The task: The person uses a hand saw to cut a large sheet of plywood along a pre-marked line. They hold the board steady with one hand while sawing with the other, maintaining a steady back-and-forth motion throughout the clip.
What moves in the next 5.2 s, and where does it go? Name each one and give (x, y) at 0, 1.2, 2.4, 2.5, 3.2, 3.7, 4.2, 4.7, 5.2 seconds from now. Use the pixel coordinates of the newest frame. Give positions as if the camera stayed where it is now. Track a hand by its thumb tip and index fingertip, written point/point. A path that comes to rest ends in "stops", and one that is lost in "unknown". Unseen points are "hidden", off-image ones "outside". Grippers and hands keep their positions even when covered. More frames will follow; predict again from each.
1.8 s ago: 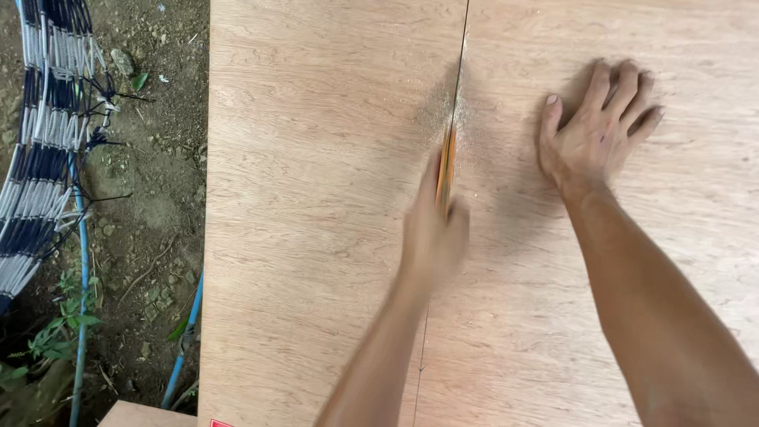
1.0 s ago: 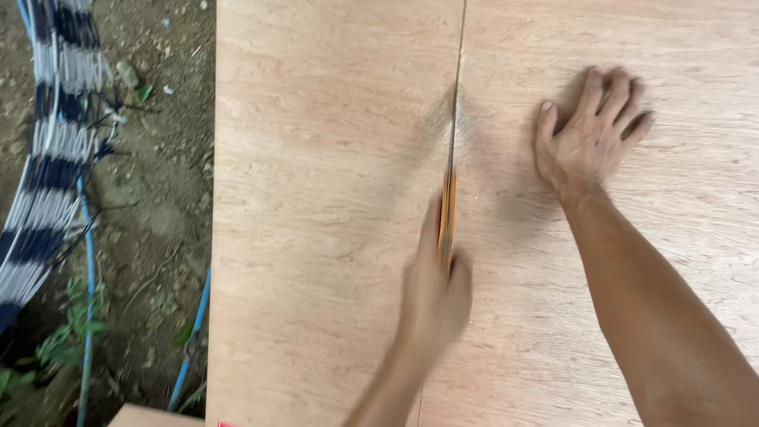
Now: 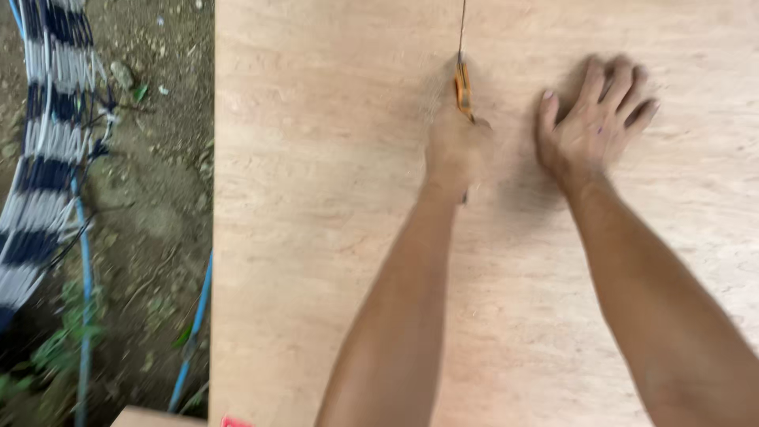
hand saw with orange handle: (463, 90) (458, 99) (451, 187) (448, 222) (453, 109) (450, 152) (445, 162) (451, 202) (440, 231)
left hand: (471, 140)/(452, 101) (474, 113)/(482, 142) (468, 218)/(439, 185) (461, 261)/(430, 220) (469, 142)/(441, 115) (473, 169)/(440, 132) (466, 186)/(438, 159) (465, 237)/(436, 198) (457, 265)/(426, 228)

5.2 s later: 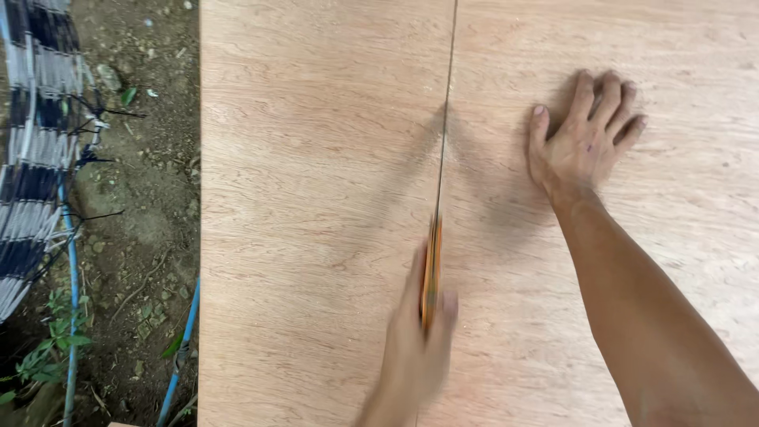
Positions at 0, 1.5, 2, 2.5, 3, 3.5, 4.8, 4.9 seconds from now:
hand saw with orange handle: (434, 243) (437, 281) (448, 91) (434, 188) (434, 185) (442, 183) (441, 191) (448, 125)
left hand: (451, 279)/(420, 240) (455, 314)/(422, 263) (459, 104)/(454, 95) (458, 238)/(429, 191) (457, 239)/(426, 195) (466, 241)/(433, 183) (455, 239)/(426, 175) (464, 180)/(432, 118)

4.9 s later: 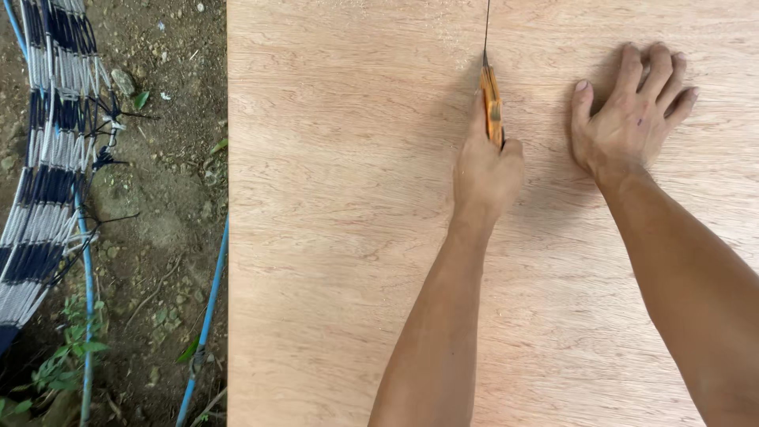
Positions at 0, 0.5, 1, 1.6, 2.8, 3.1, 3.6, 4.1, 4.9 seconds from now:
hand saw with orange handle: (491, 100) (488, 143) (498, 204) (491, 116) (486, 141) (487, 204) (488, 213) (487, 231) (486, 284)
left hand: (510, 155)/(472, 94) (504, 201)/(470, 134) (513, 289)/(474, 220) (514, 171)/(478, 118) (510, 204)/(473, 141) (514, 257)/(472, 195) (486, 261)/(473, 223) (319, 113)/(266, 81) (284, 122)/(220, 109)
right hand: (582, 91)/(631, 51) (584, 93)/(632, 57) (582, 93)/(630, 51) (585, 87)/(633, 46) (584, 87)/(633, 45) (582, 85)/(631, 43) (495, 245)/(515, 191) (472, 280)/(504, 245) (470, 305)/(502, 269)

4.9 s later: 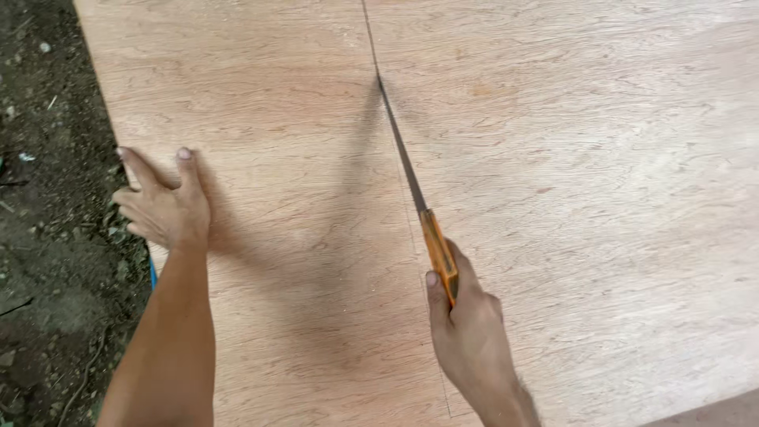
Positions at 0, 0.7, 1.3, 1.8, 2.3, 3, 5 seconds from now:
hand saw with orange handle: (432, 231) (405, 151) (391, 113) (413, 181) (398, 138) (420, 196) (398, 144)
left hand: (189, 138)/(107, 141) (192, 149)/(118, 152) (193, 148)/(121, 150) (194, 146)/(120, 148) (194, 145)/(119, 148) (195, 148)/(123, 149) (197, 150)/(125, 152)
right hand: (424, 253)/(441, 216) (398, 176)/(421, 148) (393, 152)/(408, 119) (399, 185)/(423, 150) (388, 166)/(407, 130) (418, 227)/(434, 189) (395, 179)/(411, 132)

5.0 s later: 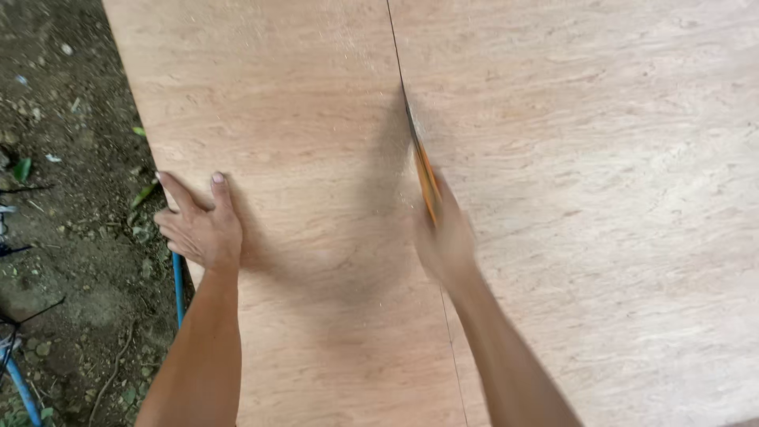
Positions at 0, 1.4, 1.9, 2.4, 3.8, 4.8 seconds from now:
hand saw with orange handle: (425, 172) (414, 118) (410, 121) (434, 196) (432, 185) (414, 134)
left hand: (221, 168)/(153, 170) (223, 167)/(152, 167) (217, 160)/(119, 151) (223, 168)/(153, 169) (257, 198)/(159, 169) (256, 199)/(162, 172)
right hand: (421, 207)/(438, 160) (407, 154)/(418, 120) (409, 159)/(423, 118) (420, 205)/(436, 150) (434, 236)/(450, 197) (417, 182)/(431, 151)

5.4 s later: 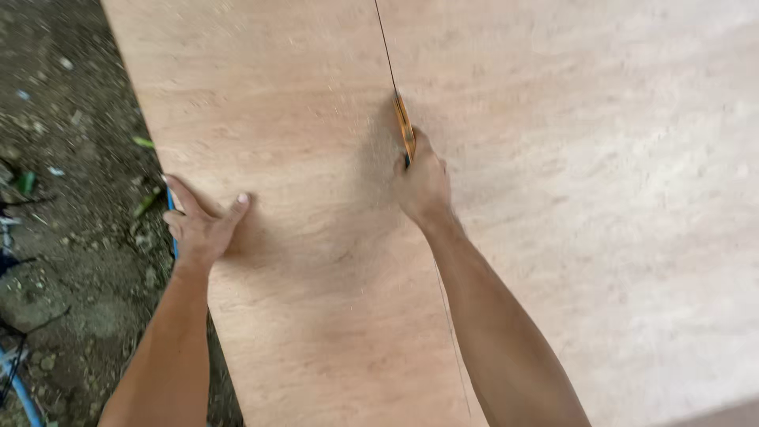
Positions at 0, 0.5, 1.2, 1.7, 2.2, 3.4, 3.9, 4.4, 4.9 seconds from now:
hand saw with orange handle: (404, 126) (424, 179) (407, 131) (427, 193) (463, 293) (417, 163) stops
left hand: (256, 197)/(165, 175) (255, 195)/(162, 175) (255, 198)/(165, 176) (255, 198)/(164, 178) (254, 198)/(164, 177) (251, 194)/(159, 181) (267, 260)/(183, 248) (269, 254)/(185, 242) (271, 255)/(185, 242)
right hand: (406, 163)/(416, 130) (420, 209)/(437, 175) (410, 173)/(422, 140) (425, 228)/(442, 196) (453, 319)/(475, 281) (496, 205)/(527, 178) (492, 204)/(524, 177) stops

